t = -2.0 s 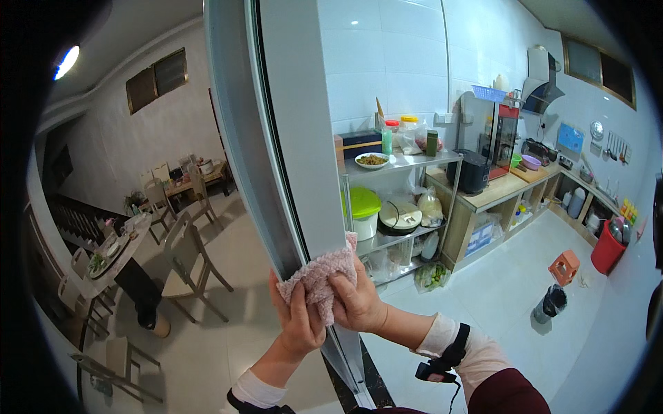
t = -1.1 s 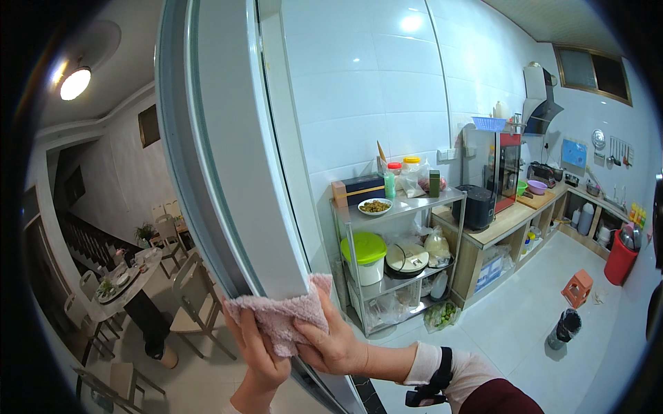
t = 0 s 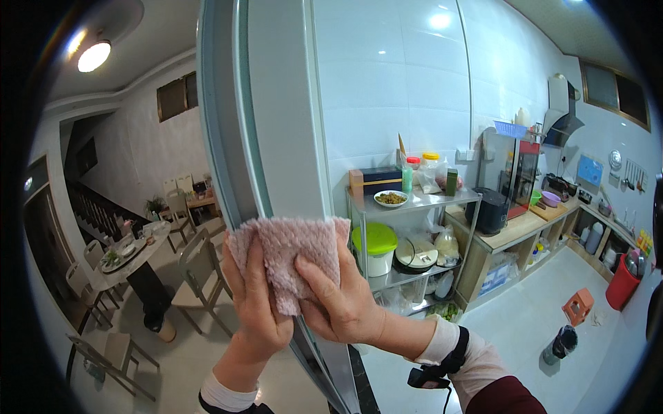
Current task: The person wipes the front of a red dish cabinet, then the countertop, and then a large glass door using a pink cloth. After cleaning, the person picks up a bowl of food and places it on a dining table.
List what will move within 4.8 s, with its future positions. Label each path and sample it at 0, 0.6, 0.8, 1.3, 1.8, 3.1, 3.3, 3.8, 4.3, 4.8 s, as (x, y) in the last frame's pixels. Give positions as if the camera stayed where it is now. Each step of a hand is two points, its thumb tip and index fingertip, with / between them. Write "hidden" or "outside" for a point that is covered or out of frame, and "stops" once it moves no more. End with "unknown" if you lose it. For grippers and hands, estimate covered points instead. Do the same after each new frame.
pink cloth: (288, 256) (311, 283) (324, 306) (333, 323) (322, 266) (322, 316) (303, 289) (298, 287) (307, 322) (296, 292)
left hand: (282, 289)/(251, 240) (303, 307)/(284, 268) (316, 325)/(301, 297) (327, 341)/(312, 315) (313, 303)/(292, 268) (324, 336)/(298, 300) (303, 319)/(278, 279) (281, 317)/(252, 276) (296, 346)/(276, 317) (286, 325)/(262, 289)
right hand: (305, 298)/(296, 259) (327, 303)/(317, 280) (338, 325)/(330, 309) (342, 338)/(332, 325) (338, 298)/(332, 265) (329, 344)/(316, 326) (316, 329)/(299, 300) (310, 327)/(301, 298) (312, 346)/(321, 318) (307, 326)/(313, 298)

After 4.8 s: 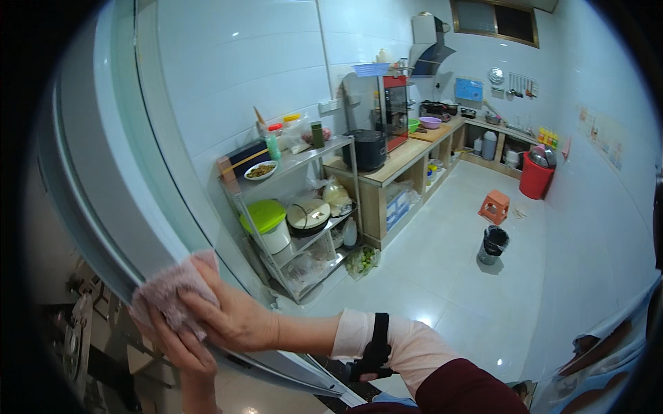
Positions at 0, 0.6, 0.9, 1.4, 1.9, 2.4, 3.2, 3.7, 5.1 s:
pink cloth: (174, 292) (225, 334) (208, 322) (197, 316) (223, 337) (180, 303) (181, 294) (237, 339) (168, 261)
left hand: (183, 330)/(148, 303) (237, 357)/(202, 339) (220, 348)/(184, 327) (212, 345)/(172, 323) (233, 359)/(197, 343) (192, 338)/(154, 315) (194, 329)/(157, 306) (248, 360)/(214, 344) (167, 301)/(126, 273)
right hand: (202, 322)/(185, 290) (243, 352)/(231, 332) (229, 344)/(212, 319) (216, 337)/(203, 314) (242, 355)/(226, 337) (204, 333)/(185, 306) (206, 327)/(187, 298) (248, 356)/(235, 338) (203, 296)/(184, 274)

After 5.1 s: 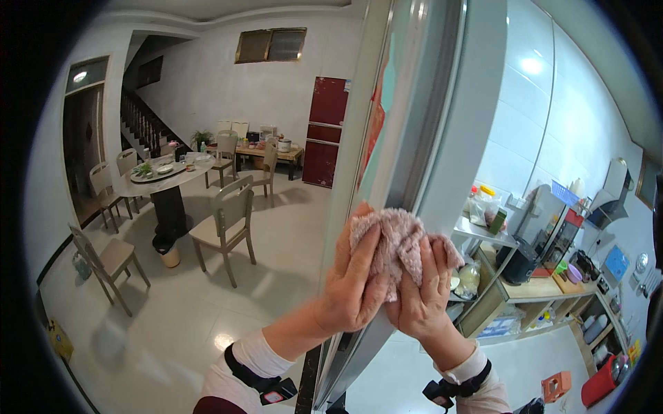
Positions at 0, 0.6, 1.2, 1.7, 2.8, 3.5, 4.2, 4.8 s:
pink cloth: (402, 246) (412, 255) (398, 286) (422, 239) (406, 262) (433, 205) (383, 313) (384, 265)
left hand: (378, 272)/(368, 223) (392, 278)/(369, 222) (373, 304)/(359, 265) (394, 253)/(385, 204) (390, 289)/(381, 248) (414, 239)/(407, 179) (371, 328)/(366, 297) (375, 291)/(363, 246)
right hand: (390, 287)/(396, 261) (394, 292)/(401, 262) (386, 311)/(397, 287) (412, 273)/(438, 240) (387, 298)/(409, 268) (418, 254)/(445, 216) (366, 334)/(381, 316) (373, 299)/(387, 272)

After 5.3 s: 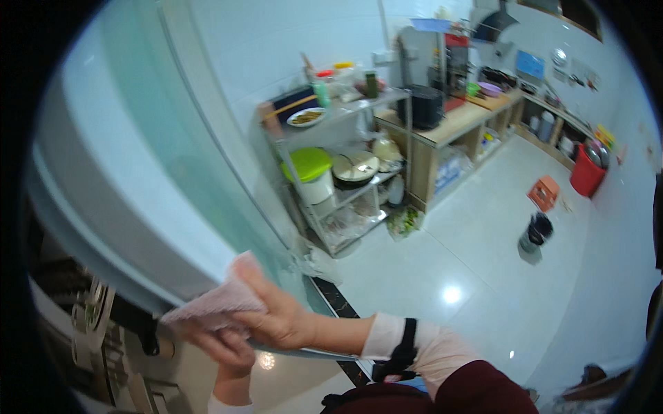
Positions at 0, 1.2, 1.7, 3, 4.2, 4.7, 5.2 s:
pink cloth: (218, 303) (244, 308) (236, 292) (219, 210) (202, 156) (231, 196) (221, 199)
left hand: (225, 329)/(177, 311) (257, 336)/(215, 324) (271, 336)/(245, 328) (246, 225)/(231, 213) (219, 170)/(209, 157) (248, 214)/(233, 201) (241, 220)/(227, 208)
right hand: (242, 324)/(228, 292) (281, 323)/(256, 309) (254, 296)/(235, 286) (226, 201)/(222, 197) (210, 159)/(203, 158) (237, 193)/(231, 191) (233, 191)/(222, 186)

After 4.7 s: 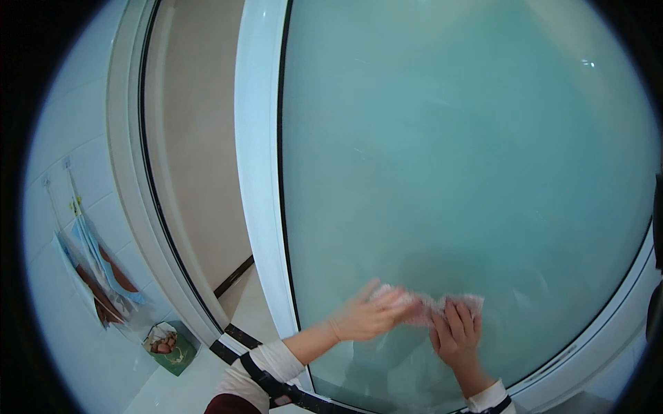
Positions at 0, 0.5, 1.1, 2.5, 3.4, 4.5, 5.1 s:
pink cloth: (429, 307) (384, 265) (440, 219) (411, 198) (453, 391) outside outside
left hand: (392, 317)/(414, 304) (356, 281)/(364, 264) (415, 243)/(430, 213) (374, 230)/(382, 194) (455, 383)/(457, 389) outside unknown
right hand: (436, 322)/(436, 312) (403, 292)/(398, 270) (447, 256)/(453, 230) (407, 239)/(413, 208) (444, 403)/(451, 398) unknown

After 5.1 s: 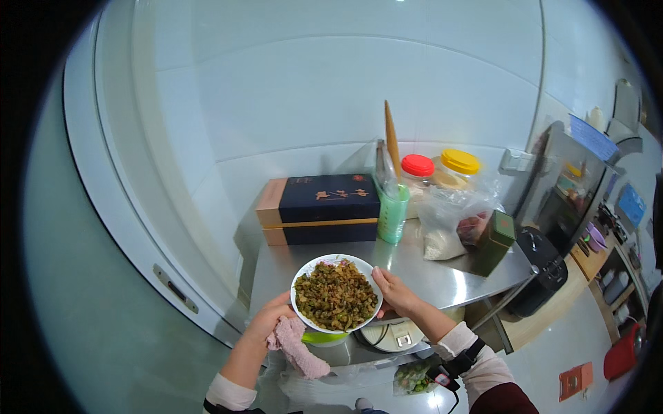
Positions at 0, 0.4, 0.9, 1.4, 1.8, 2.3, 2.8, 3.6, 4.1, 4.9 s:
pink cloth: (296, 347) (281, 328) (377, 357) (523, 388) (561, 371) (575, 363) (586, 337) (602, 311) (580, 394) hidden
white bowl of food: (336, 294) (349, 292) (465, 343) (579, 374) (602, 360) (607, 341) (612, 319) (611, 289) (582, 346) hidden
left hand: (292, 313)/(304, 292) (291, 299)/(315, 283) (405, 334)/(429, 317) (550, 368)/(558, 355) (580, 354)/(586, 343) (590, 343)/(591, 330) (598, 320)/(597, 311) (608, 295)/(604, 282) (586, 378)/(571, 360) unknown
right hand: (374, 269)/(365, 278) (395, 280)/(386, 287) (510, 344)/(493, 345) (595, 380)/(581, 384) (614, 370)/(603, 373) (618, 343)/(607, 347) (619, 322)/(610, 327) (614, 290)/(606, 293) (576, 317)/(563, 327) unknown

